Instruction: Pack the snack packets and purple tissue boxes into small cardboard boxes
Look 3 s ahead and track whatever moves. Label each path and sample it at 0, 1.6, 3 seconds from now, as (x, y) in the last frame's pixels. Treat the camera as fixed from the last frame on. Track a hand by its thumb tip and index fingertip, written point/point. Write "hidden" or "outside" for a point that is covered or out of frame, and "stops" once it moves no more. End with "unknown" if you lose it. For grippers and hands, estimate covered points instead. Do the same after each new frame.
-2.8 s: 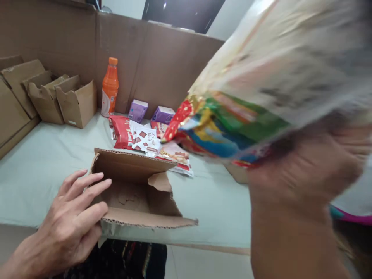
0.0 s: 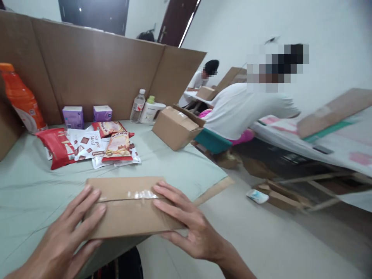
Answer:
long cardboard box: (128, 206) (162, 175) (162, 175)
small taped cardboard box: (7, 128) (7, 128) (49, 198)
red and cream snack packet: (118, 147) (118, 147) (111, 153)
left hand: (103, 222)/(118, 202) (53, 219)/(62, 199) outside/(2, 260)
right hand: (161, 228)/(152, 202) (145, 179)/(146, 166) (117, 158)/(120, 156)

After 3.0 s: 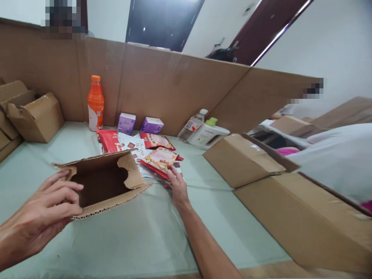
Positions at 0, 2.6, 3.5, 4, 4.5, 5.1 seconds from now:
small taped cardboard box: (103, 183) (105, 206) (111, 201) (113, 199) (115, 197) (115, 200)
red and cream snack packet: (160, 162) hidden (105, 197) (112, 198) stops
white Super Meal packet: (166, 175) (113, 208) (100, 183) (104, 185) (107, 186) (100, 193)
white Super Meal packet: (137, 150) (137, 150) (137, 150) (137, 150) (162, 168) (142, 176)
left hand: (71, 205)/(85, 220) (76, 227)/(95, 220) (70, 224)/(85, 214) unknown
right hand: (167, 169)/(166, 167) (152, 193)/(139, 204) (118, 182)/(114, 185) (166, 157)/(159, 157) (167, 165)/(172, 167) (161, 177)/(158, 179)

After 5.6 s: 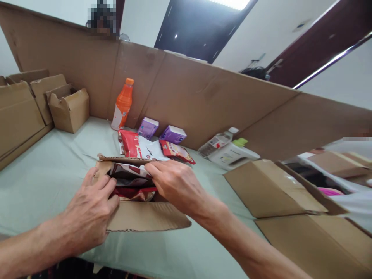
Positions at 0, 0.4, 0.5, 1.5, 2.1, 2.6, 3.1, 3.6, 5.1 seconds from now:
small taped cardboard box: (142, 195) (141, 197) (141, 195) (131, 182) (213, 221) (256, 178) (253, 182) stops
white Super Meal packet: (133, 172) (120, 179) (120, 183) hidden hidden hidden hidden hidden hidden
left hand: (109, 211)/(113, 206) (106, 215)/(114, 208) (108, 214)/(116, 205) (97, 194)/(110, 174) (172, 198)/(194, 196) (248, 175)/(248, 165) (224, 214)/(227, 203) (144, 254)/(153, 235) unknown
right hand: (154, 172)/(148, 179) (131, 183)/(124, 187) (130, 183)/(123, 188) (157, 200)/(150, 174) (241, 262)/(243, 228) (266, 188)/(284, 184) (244, 208)/(266, 204) (176, 195)/(178, 187) (158, 184)/(156, 177)

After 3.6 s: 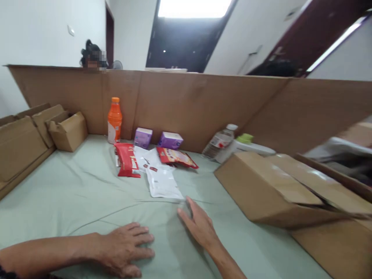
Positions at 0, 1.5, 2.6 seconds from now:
small cardboard box with torn flaps: (69, 132) hidden (100, 206)
red snack bag: (126, 160) (126, 160) (172, 135)
right hand: (178, 208)/(182, 198) (157, 196)/(155, 189) (172, 151)/(172, 145)

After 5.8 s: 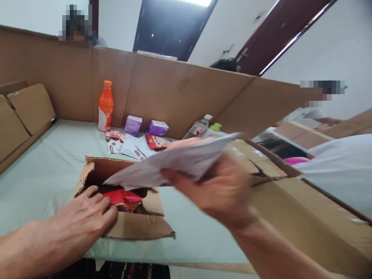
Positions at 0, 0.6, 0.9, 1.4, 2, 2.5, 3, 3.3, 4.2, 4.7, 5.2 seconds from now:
small cardboard box with torn flaps: hidden (126, 202) (123, 203) (122, 201) (121, 197) (127, 201) (125, 198) (124, 196) (119, 191) (109, 187) (163, 194)
white Super Meal packet: (171, 163) (116, 190) (122, 189) (124, 187) (126, 185) (123, 189) (122, 190) (121, 190) hidden hidden hidden
white Super Meal packet: (145, 147) (145, 147) (145, 147) (145, 142) (148, 144) (139, 154) (121, 175) (117, 180) hidden hidden hidden
right hand: (164, 165)/(173, 156) (117, 197)/(113, 190) (156, 146)/(152, 146) (141, 156)/(145, 153) (145, 158)/(148, 152) unknown

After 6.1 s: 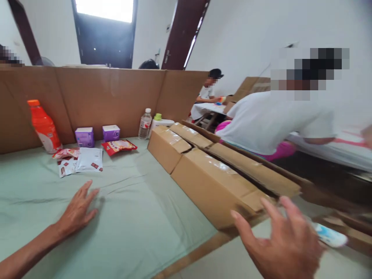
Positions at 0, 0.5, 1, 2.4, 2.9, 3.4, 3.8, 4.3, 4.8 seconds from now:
small cardboard box with barcode: outside outside outside outside outside (54, 242) (71, 244) (67, 244) (68, 241)
red and cream snack packet: (119, 146) (119, 146) (117, 152) (73, 181) (66, 176) (64, 177) (66, 176) (65, 184) (70, 171)
left hand: (92, 206)/(98, 190) (76, 206)/(78, 195) (78, 210)/(80, 198) (55, 223)/(56, 205) unknown
right hand: (231, 208)/(254, 193) (124, 173)/(120, 164) (124, 156)/(121, 153) (91, 194)/(90, 185) (86, 188)/(83, 188) (89, 184)/(88, 186) (85, 172)/(86, 165) (67, 182)/(74, 181) (73, 174)/(75, 170)

